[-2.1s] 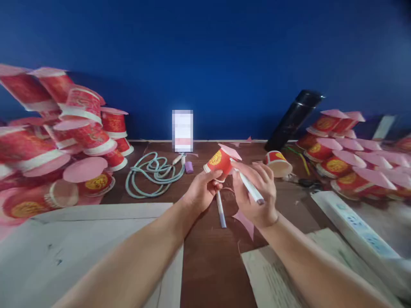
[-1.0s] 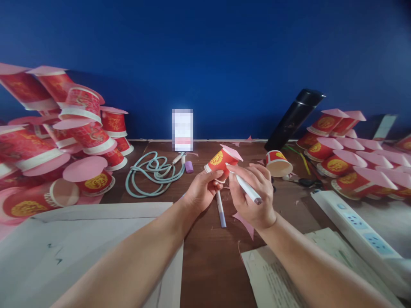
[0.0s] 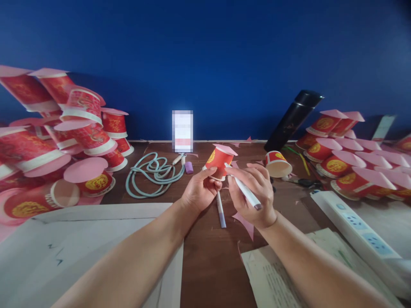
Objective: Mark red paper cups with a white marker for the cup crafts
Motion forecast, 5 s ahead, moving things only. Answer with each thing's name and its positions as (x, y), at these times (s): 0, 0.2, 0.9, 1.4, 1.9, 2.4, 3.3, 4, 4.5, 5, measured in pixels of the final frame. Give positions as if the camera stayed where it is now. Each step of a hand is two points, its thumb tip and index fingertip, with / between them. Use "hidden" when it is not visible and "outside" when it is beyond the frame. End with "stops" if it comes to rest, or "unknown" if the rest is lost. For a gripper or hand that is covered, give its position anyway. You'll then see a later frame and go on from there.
white marker: (245, 189) (247, 188) (242, 169) (243, 169) (249, 169) (248, 185) (249, 180) stops
left hand: (216, 169)/(215, 168) (215, 166)/(214, 167) (215, 166)/(217, 167) (219, 167)/(223, 165) (220, 166)/(220, 164) (222, 168)/(221, 167) (221, 170)/(221, 167) (222, 169)/(222, 168) (221, 169)/(222, 167) (222, 169)/(222, 164)
right hand: (231, 182)/(227, 171) (234, 180)/(229, 170) (229, 169)/(236, 159) (232, 167)/(237, 159) (235, 167)/(245, 154) (234, 179)/(230, 170) (237, 174)/(233, 165) stops

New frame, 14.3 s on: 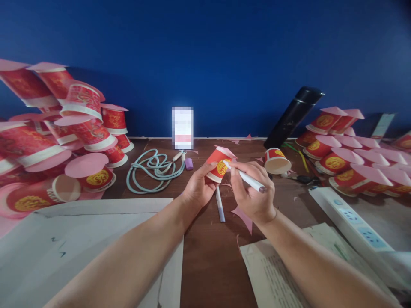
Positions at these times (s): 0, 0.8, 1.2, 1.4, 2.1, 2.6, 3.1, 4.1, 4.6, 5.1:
red paper cup with pink paper top: (219, 163) (218, 164) (219, 164) (219, 164) (219, 164) (218, 163) (221, 164) (238, 158) (233, 154) (224, 151)
white marker: (247, 177) (247, 177) (248, 175) (248, 175) (245, 179) (251, 174) (245, 168) (250, 168) (243, 166) (256, 165)
left hand: (216, 163)/(218, 160) (216, 163)/(217, 160) (218, 164)/(220, 158) (218, 165)/(220, 158) (218, 164)/(221, 159) (215, 162)/(217, 158) (215, 162)/(218, 159) (225, 170)/(228, 167) (225, 166)/(229, 163) (219, 163)/(219, 163)
right hand: (234, 173)/(230, 166) (234, 173)/(230, 166) (236, 171)/(233, 162) (235, 171)/(232, 163) (233, 175)/(229, 169) (239, 171)/(235, 159) (231, 165)/(238, 154) (233, 162)/(242, 158) (231, 163)/(242, 152) (249, 160)/(247, 151)

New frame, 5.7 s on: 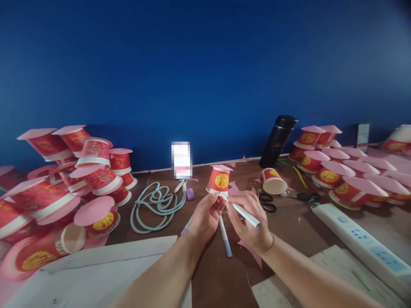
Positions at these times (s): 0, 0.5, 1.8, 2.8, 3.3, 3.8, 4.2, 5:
left hand: (216, 194)/(217, 193) (218, 195)/(219, 196) (226, 199)/(227, 204) (227, 199)/(230, 199) stops

